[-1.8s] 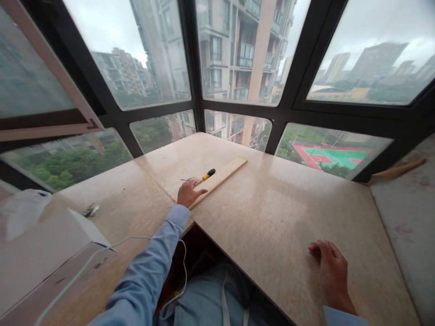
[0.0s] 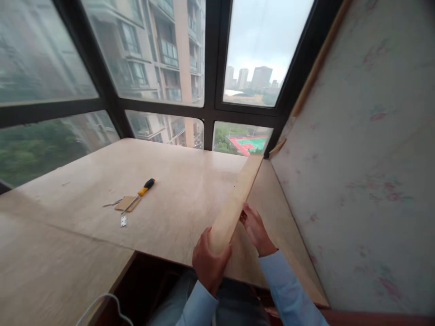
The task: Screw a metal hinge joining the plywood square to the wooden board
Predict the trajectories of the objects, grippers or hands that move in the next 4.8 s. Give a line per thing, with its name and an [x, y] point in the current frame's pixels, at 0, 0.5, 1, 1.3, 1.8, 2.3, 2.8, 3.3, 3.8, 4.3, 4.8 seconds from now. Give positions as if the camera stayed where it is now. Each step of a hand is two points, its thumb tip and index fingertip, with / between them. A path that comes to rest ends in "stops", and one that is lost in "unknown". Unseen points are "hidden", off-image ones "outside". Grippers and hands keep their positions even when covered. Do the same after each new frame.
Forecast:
long wooden board: [238, 199] [268, 221] [268, 221] [268, 221] [264, 215] stops
small metal hinge: [124, 221] [124, 221] [124, 221] [124, 221] [124, 221] [126, 222] [129, 220] [145, 213] [206, 201] [243, 199] [246, 197]
left hand: [225, 243]/[209, 227] [264, 277]/[252, 253] [256, 274]/[254, 259] [251, 270]/[251, 259] [204, 239]/[206, 234] [128, 225]/[124, 221] [124, 225]/[124, 227] [141, 213]/[143, 218] [204, 202]/[205, 206] [242, 199]/[242, 205] [246, 194]/[248, 197]
right hand: [243, 206]/[239, 206] [270, 215]/[268, 214] unknown

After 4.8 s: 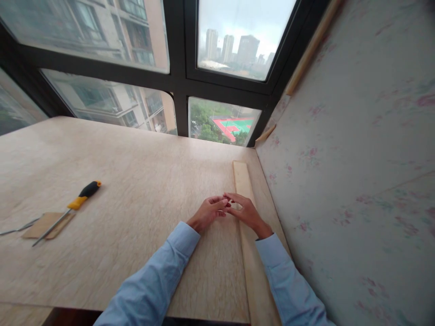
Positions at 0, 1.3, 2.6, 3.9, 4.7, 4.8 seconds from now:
small metal hinge: [226, 203] [224, 205] [227, 203] [236, 200] stops
left hand: [227, 202]/[229, 202] [224, 202]/[230, 204] [227, 204]/[225, 202] [235, 200]/[233, 197] [235, 205]/[235, 196] [235, 206]/[235, 195]
right hand: [225, 209]/[223, 194] [225, 213]/[224, 198] [228, 212]/[227, 197] [238, 207]/[239, 193] [236, 211]/[237, 194] [235, 210]/[238, 193]

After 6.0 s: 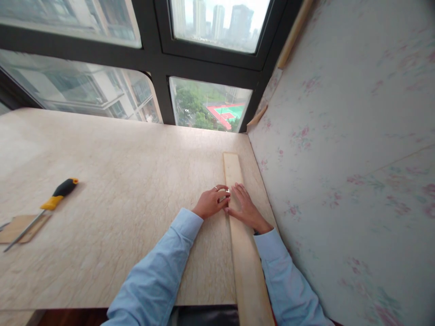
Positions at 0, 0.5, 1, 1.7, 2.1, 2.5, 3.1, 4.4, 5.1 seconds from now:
small metal hinge: [227, 195] [228, 197] [229, 197] [229, 198] [229, 198] [229, 198] [229, 198] [230, 206] [230, 206]
left hand: [228, 200]/[231, 196] [229, 200]/[231, 195] [230, 202]/[229, 193] [229, 202]/[229, 197] [228, 201]/[230, 197] [229, 202]/[230, 198] [229, 202]/[230, 197] [196, 221]/[199, 217] [133, 238]/[142, 235]
right hand: [225, 209]/[230, 187] [225, 209]/[227, 191] [226, 209]/[228, 190] [225, 209]/[228, 190] [225, 209]/[227, 191] [225, 210]/[227, 192] [225, 210]/[228, 190] [231, 215]/[234, 196] [159, 204]/[166, 197]

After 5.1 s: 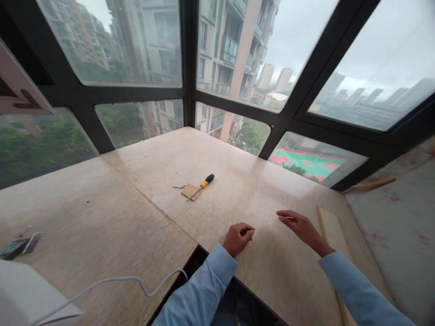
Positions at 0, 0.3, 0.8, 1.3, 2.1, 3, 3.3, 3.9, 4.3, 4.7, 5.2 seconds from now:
black and yellow screwdriver: [203, 185] [203, 185] [203, 186] [211, 186] [250, 203] [250, 204] [254, 210] [391, 266] [389, 279] [383, 273] [382, 274]
metal screw: [175, 187] [175, 187] [175, 187] [175, 187] [175, 187] [174, 187] [204, 189] [286, 218] [330, 243] [327, 245] [327, 250]
left hand: [253, 231]/[256, 232] [253, 233]/[256, 233] [251, 230]/[251, 236] [249, 231]/[252, 235] [196, 188]/[198, 187] [175, 187]/[177, 187] [206, 185]/[206, 184] [295, 215]/[288, 213] [335, 238]/[336, 239] [335, 241]/[337, 244] [334, 245]/[341, 251]
right hand: [280, 217]/[277, 214] [224, 199]/[226, 197] [204, 178]/[208, 187] [210, 182]/[209, 185] [245, 196]/[248, 198] [245, 197]/[248, 198] [248, 203]/[253, 205] [380, 252]/[383, 258] [373, 265]/[376, 273] [371, 261]/[368, 266] [370, 262]/[368, 266]

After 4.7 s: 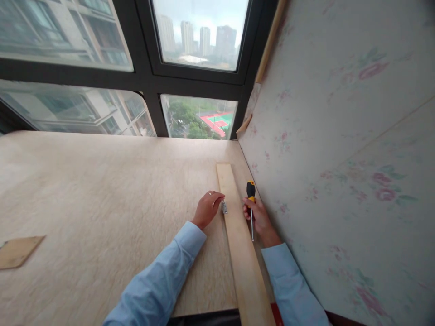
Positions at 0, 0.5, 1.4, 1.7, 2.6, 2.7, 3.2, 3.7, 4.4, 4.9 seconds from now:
long wooden board: [238, 234] [238, 234] [238, 234] [238, 234] [238, 234] [238, 234] [243, 240] [237, 241] [223, 238] [221, 235]
small metal hinge: [224, 207] [224, 207] [224, 207] [224, 207] [224, 207] [224, 207] [228, 207] [223, 207] [212, 209] [213, 210]
black and yellow screwdriver: [251, 203] [252, 203] [256, 203] [254, 203] [254, 203] [254, 203] [254, 204] [250, 206] [246, 194] [233, 189]
metal screw: [223, 201] [225, 204] [225, 204] [225, 204] [225, 204] [225, 204] [227, 203] [223, 203] [213, 206] [212, 206]
left hand: [221, 197]/[225, 198] [222, 201]/[229, 202] [226, 217]/[224, 210] [226, 216]/[225, 219] [225, 215]/[225, 216] [225, 216]/[226, 217] [229, 208]/[228, 212] [230, 214]/[229, 214] [216, 217]/[214, 214] [215, 218]/[215, 212]
right hand: [243, 199]/[245, 202] [244, 199]/[246, 202] [247, 197]/[249, 201] [244, 199]/[247, 202] [244, 199]/[246, 204] [244, 199]/[246, 204] [244, 200]/[246, 204] [241, 201]/[242, 206] [243, 194]/[242, 183] [229, 190]/[236, 182]

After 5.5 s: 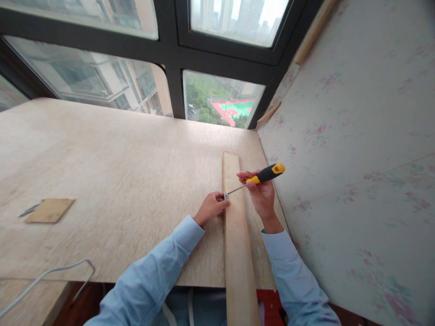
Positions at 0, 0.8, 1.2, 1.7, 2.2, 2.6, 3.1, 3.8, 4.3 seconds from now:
black and yellow screwdriver: [253, 181] [247, 179] [239, 177] [245, 177] [246, 178] [246, 174] [242, 178] [242, 182] [243, 183]
right hand: [250, 182]/[254, 174] [248, 180]/[246, 165] [243, 179]/[240, 160] [240, 180]/[249, 170] [247, 178]/[249, 166] [245, 175]/[250, 167] [246, 176]/[245, 156] [248, 180]/[248, 159] [248, 184]/[250, 159]

